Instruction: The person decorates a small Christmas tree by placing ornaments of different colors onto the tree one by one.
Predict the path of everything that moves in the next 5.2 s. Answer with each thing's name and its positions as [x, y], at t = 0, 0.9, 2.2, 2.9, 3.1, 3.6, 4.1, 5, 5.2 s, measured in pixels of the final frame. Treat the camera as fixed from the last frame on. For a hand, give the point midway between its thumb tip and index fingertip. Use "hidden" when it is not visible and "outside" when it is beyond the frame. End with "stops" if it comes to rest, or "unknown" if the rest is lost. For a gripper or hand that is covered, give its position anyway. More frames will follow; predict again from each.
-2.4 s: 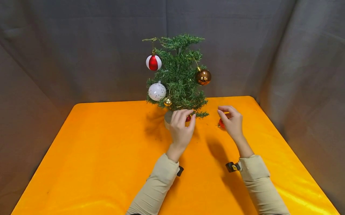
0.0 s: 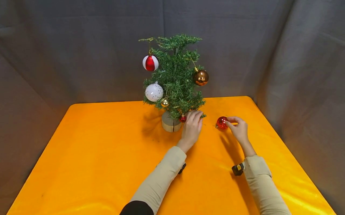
large shiny red ball ornament: [223, 123] [223, 123] [224, 123] [224, 122] [224, 121] [222, 116] [221, 114] [221, 111] [221, 110]
left hand: [202, 115] [200, 118] [199, 118] [199, 118] [199, 117] [199, 117] [200, 117] [203, 122] [203, 122]
right hand: [224, 119] [224, 122] [222, 123] [222, 122] [222, 121] [221, 118] [218, 115] stops

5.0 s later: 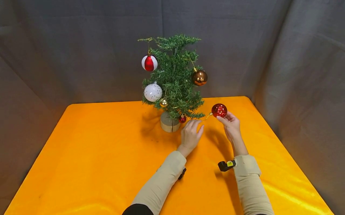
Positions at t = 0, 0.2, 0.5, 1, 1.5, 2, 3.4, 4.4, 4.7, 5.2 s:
large shiny red ball ornament: [219, 111] [220, 111] [219, 111] [218, 112] [217, 113] [217, 113] [203, 131] [202, 131] [202, 130] [205, 126]
right hand: [218, 113] [218, 113] [217, 114] [216, 116] [216, 116] [216, 116] [208, 126] [202, 121] [203, 121] [205, 117]

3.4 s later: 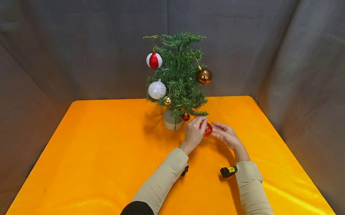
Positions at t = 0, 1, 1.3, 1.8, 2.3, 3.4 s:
large shiny red ball ornament: [206, 130] [205, 130] [205, 128] [208, 125] [208, 123] [203, 126]
right hand: [211, 124] [205, 120] [206, 120] [208, 116] [208, 113] [204, 116]

